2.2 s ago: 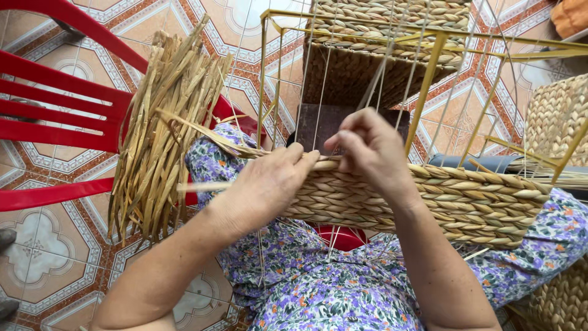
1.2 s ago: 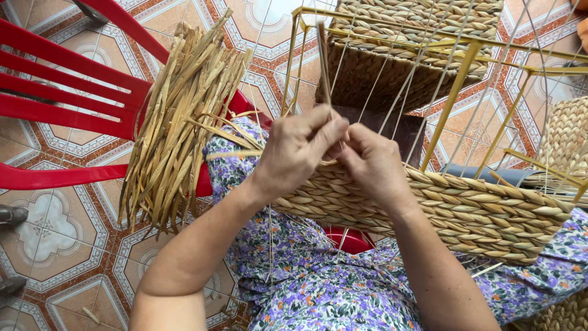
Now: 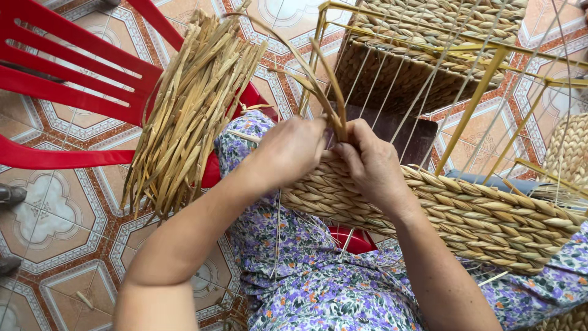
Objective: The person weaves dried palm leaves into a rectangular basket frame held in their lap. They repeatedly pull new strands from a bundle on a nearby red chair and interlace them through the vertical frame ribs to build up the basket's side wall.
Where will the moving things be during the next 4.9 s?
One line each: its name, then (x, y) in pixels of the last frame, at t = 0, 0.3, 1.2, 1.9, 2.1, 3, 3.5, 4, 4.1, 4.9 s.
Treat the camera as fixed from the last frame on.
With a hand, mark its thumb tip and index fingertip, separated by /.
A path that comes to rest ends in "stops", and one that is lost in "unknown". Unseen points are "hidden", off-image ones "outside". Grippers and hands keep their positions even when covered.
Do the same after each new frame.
partly woven basket on yellow wire frame: (441, 187) (443, 188) (440, 185) (436, 184) (436, 184) (411, 174) (418, 173) (400, 172) (400, 172) (411, 176)
thick dried palm leaf strand: hidden hidden hidden hidden hidden hidden (189, 116) (193, 98) (214, 121) (263, 182)
thin dried palm leaf strand: hidden hidden hidden hidden hidden hidden hidden (91, 118) (133, 116) (211, 126)
left hand: (336, 131)/(330, 132) (330, 85)/(345, 115) (304, 171)/(309, 147) (326, 134)/(323, 128) (319, 142)/(319, 129) (187, 159)/(194, 164) (206, 110)/(199, 108) (181, 106)/(178, 90) (196, 130)/(198, 116) (300, 175)/(307, 141)
right hand: (340, 143)/(340, 136) (342, 141)/(337, 138) (341, 130)/(343, 125) (329, 138)/(332, 131) (324, 136)/(325, 130) (327, 142)/(325, 124) (346, 162)/(336, 156) (342, 155)/(343, 108) (333, 159)/(335, 108) (325, 163)/(321, 152)

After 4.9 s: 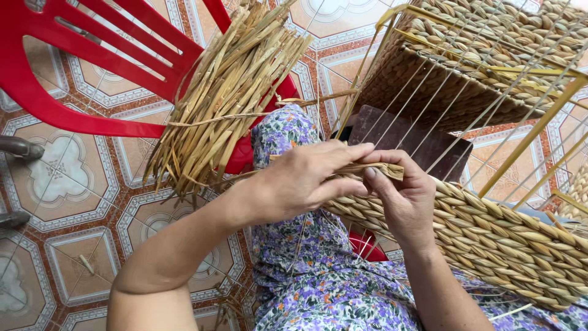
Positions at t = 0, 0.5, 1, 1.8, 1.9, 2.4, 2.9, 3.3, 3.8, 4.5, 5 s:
thick dried palm leaf strand: (308, 179) (283, 121) (205, 120) (264, 174) (261, 174) (248, 171) (248, 177) (251, 175) (257, 164) (256, 140) (312, 65)
left hand: (354, 180)/(365, 146) (301, 88)/(320, 80) (147, 8)/outside (343, 161)/(352, 152) (348, 154)/(354, 147) (338, 135)/(341, 140) (348, 165)/(348, 155) (350, 164)/(343, 155) (350, 162)/(349, 153) (327, 162)/(330, 148) (331, 168)/(328, 149)
right hand: (372, 169)/(369, 158) (330, 178)/(328, 148) (278, 184)/(285, 179) (371, 144)/(372, 130) (370, 144)/(371, 137) (374, 173)/(376, 167) (369, 188)/(373, 180) (368, 189)/(372, 182) (372, 144)/(373, 144) (343, 165)/(344, 142) (345, 145)/(349, 138)

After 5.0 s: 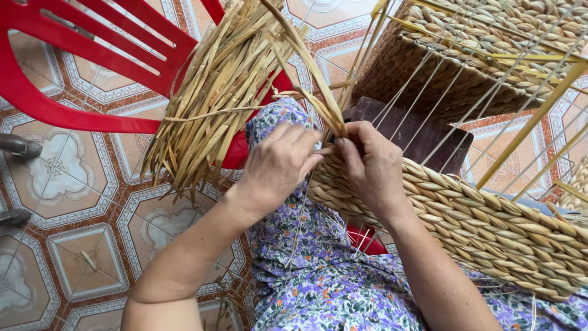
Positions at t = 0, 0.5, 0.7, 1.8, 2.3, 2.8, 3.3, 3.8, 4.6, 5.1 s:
thick dried palm leaf strand: (305, 57) (308, 53) (312, 55) (282, 81) (261, 53) (269, 68) (284, 71) (284, 75) (346, 112) (366, 94)
left hand: (326, 162)/(323, 142) (320, 126)/(332, 113) (327, 124)/(341, 114) (323, 126)/(329, 119) (318, 123)/(318, 116) (317, 132)/(324, 119) (309, 124)/(313, 117) (315, 127)/(317, 120) (289, 117)/(294, 116) (287, 116)/(290, 111)
right hand: (341, 139)/(345, 131) (346, 134)/(358, 126) (342, 130)/(348, 131) (350, 135)/(350, 110) (336, 139)/(334, 125) (387, 137)/(381, 121) (395, 146)/(386, 134) (352, 141)/(346, 107) (404, 127)/(395, 115) (367, 148)/(364, 139)

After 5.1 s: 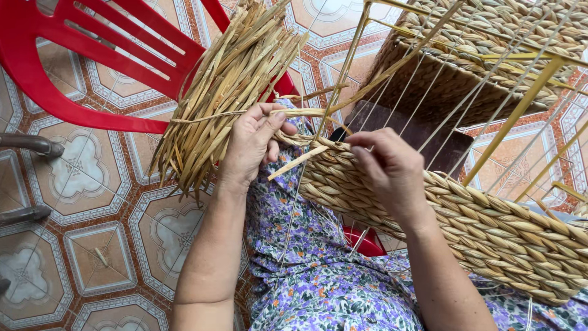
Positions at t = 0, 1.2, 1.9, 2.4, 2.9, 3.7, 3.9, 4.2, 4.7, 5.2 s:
thick dried palm leaf strand: (358, 95) (178, 116) (257, 106) (263, 102) (271, 98) (280, 107) (301, 124) (240, 151) (204, 129) (279, 93)
left hand: (282, 116)/(286, 111) (125, 107)/(108, 94) (304, 119)/(305, 136) (303, 112)/(303, 116) (313, 118)/(316, 121) (322, 139)/(329, 142) (329, 169)/(332, 164) (226, 133)/(231, 144) (160, 155)/(182, 175) (345, 123)/(343, 123)
right hand: (357, 147)/(354, 137) (369, 144)/(360, 138) (340, 136)/(343, 115) (379, 129)/(373, 113) (339, 133)/(341, 111) (378, 160)/(367, 135) (315, 214)/(310, 191) (307, 221)/(293, 185) (382, 141)/(373, 128) (377, 140)/(370, 125)

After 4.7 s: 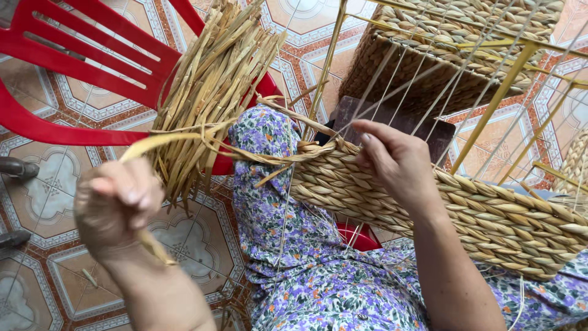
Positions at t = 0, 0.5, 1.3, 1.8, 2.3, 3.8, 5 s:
thick dried palm leaf strand: (184, 138) (259, 97) (252, 125) (255, 115) (323, 119) (279, 241) (289, 230)
left hand: (140, 167)/(164, 186) (327, 123)/(326, 123) (311, 147)/(318, 135) (293, 152)/(297, 156) (308, 161)/(305, 144) (367, 171)/(376, 130) (357, 160)/(353, 152)
right hand: (366, 138)/(356, 125) (360, 137)/(352, 123) (368, 150)/(357, 142) (341, 147)/(338, 133) (338, 183)/(333, 169) (380, 151)/(363, 155) (375, 152)/(380, 147)

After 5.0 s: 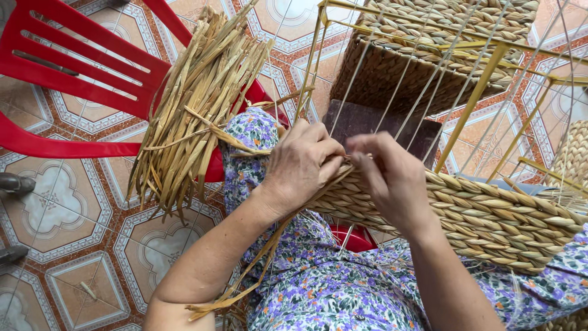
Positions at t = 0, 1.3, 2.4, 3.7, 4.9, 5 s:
thick dried palm leaf strand: (277, 234) (309, 83) (231, 133) (231, 99) (216, 147) (214, 146)
left hand: (341, 161)/(337, 154) (335, 100)/(335, 113) (299, 158)/(297, 146) (221, 96)/(239, 95) (287, 158)/(287, 140) (284, 150)/(283, 140)
right hand: (358, 152)/(362, 148) (341, 139)/(338, 134) (323, 149)/(320, 134) (314, 133)/(311, 133) (325, 119)/(322, 122) (314, 135)/(311, 129)

